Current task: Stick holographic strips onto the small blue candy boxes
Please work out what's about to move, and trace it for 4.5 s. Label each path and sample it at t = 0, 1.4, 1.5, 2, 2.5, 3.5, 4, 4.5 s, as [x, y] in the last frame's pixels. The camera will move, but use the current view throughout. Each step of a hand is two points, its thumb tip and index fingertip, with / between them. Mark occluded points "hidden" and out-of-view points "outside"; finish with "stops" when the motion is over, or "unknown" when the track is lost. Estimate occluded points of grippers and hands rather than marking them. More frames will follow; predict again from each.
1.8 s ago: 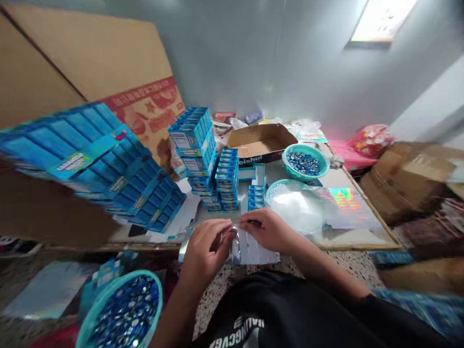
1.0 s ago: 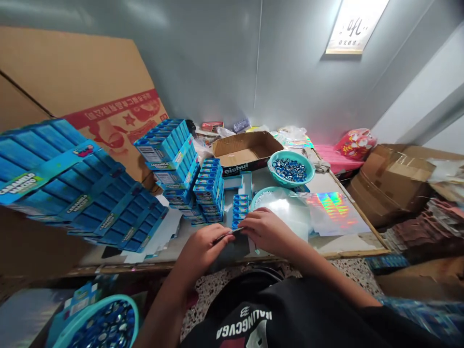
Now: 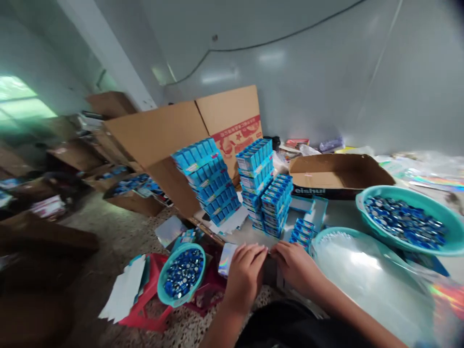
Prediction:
holographic sticker sheet: [267, 268] [353, 261] [372, 274] [373, 282] [382, 279] stops
small holographic strip: hidden [286, 268] [288, 263] [290, 244] [283, 246] [285, 243] [287, 248] [285, 251]
left hand: [263, 262]/[270, 250] [282, 265]/[280, 268] [283, 258]/[279, 260] [285, 241]/[279, 242] [279, 239]/[275, 241] [281, 237]/[277, 241] [283, 241]/[280, 243] [282, 242]/[279, 246]
right hand: [276, 253]/[270, 260] [371, 259]/[368, 261] [391, 272]/[388, 273] [405, 277]/[403, 269] [288, 247]/[287, 242] [290, 240]/[296, 248] [291, 244]/[292, 250] [290, 253]/[291, 256]

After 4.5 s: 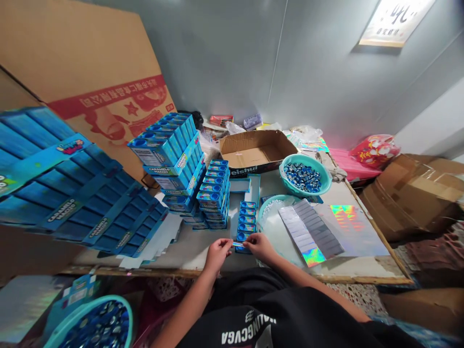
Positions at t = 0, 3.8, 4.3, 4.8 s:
holographic sticker sheet: [310, 232] [309, 226] [307, 205] [300, 202]
right hand: [244, 244]/[245, 246] [319, 225]/[319, 223] [317, 204]/[314, 200] unknown

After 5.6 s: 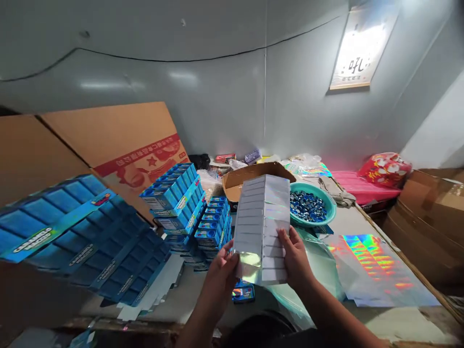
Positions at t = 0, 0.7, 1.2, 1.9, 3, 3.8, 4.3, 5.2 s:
holographic sticker sheet: [262, 228] [225, 236] [200, 255] [223, 268] [296, 260] stops
small holographic strip: hidden hidden hidden hidden [231, 278] [228, 274] [232, 272] [204, 331]
left hand: [239, 253]/[240, 242] [258, 262]/[256, 284] [247, 251]/[256, 236] [262, 281]/[269, 285] [233, 273]/[222, 278] [216, 270]/[218, 266] [225, 270]/[222, 264] [199, 326]/[195, 332]
right hand: [278, 230]/[275, 226] [265, 240]/[260, 238] [263, 252]/[250, 250] [275, 237]/[272, 250] [231, 272]/[232, 271] [239, 256]/[235, 268] [236, 271]/[236, 274] [211, 331]/[209, 340]

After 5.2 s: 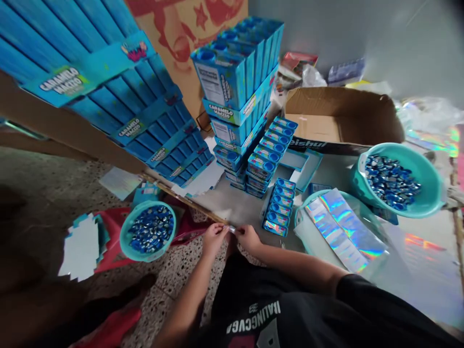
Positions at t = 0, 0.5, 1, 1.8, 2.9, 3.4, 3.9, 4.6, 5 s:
holographic sticker sheet: [344, 230] [344, 230] [344, 230] [329, 223] [366, 233] [376, 233] [361, 234] [347, 220] [324, 231]
small holographic strip: [231, 229] [235, 229] [247, 240] hidden hidden hidden hidden hidden hidden
left hand: [229, 226]/[224, 226] [231, 227]/[230, 223] [237, 245]/[243, 234] [263, 225]/[271, 219] [345, 194]/[351, 170] [372, 206]/[342, 206] [382, 225]/[362, 218] [347, 229]/[366, 221] [318, 221]/[340, 219]
right hand: [236, 232]/[233, 235] [239, 234]/[239, 230] [256, 255]/[252, 252] [337, 235]/[351, 226] [356, 245]/[337, 233] outside/[395, 225] [400, 204]/[393, 196] [355, 230]/[356, 239] [347, 238]/[349, 252]

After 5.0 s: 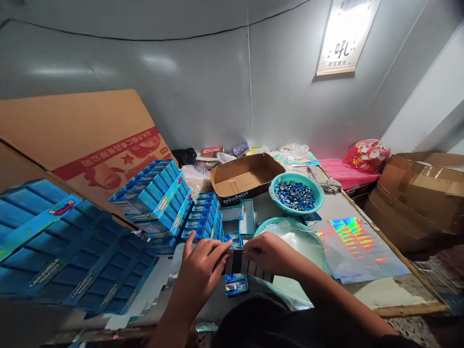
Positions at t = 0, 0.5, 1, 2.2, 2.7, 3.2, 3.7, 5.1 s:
holographic sticker sheet: [236, 261] [229, 294] [215, 319] hidden hidden [211, 307] [285, 238] [293, 242]
left hand: [223, 256]/[234, 246] [212, 288]/[220, 269] [204, 299]/[210, 298] unknown
right hand: [246, 256]/[252, 265] [222, 275]/[232, 285] [208, 296]/[207, 307] unknown

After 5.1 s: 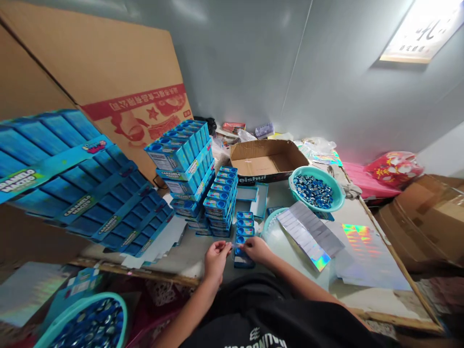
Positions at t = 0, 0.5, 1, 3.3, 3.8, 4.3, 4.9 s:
holographic sticker sheet: [310, 235] [310, 235] [310, 235] [207, 281] [230, 298] [212, 287] [203, 272]
left hand: [233, 241]/[224, 243] [236, 246]/[227, 247] [232, 249]/[235, 252] [201, 282]/[219, 266] [222, 283]/[228, 265] [209, 296]/[221, 284] [207, 277]/[216, 268]
right hand: [241, 246]/[244, 254] [244, 249]/[249, 250] [247, 250]/[252, 250] [228, 268]/[221, 237] [232, 276]/[234, 280] [231, 287]/[217, 273] [230, 271]/[216, 259]

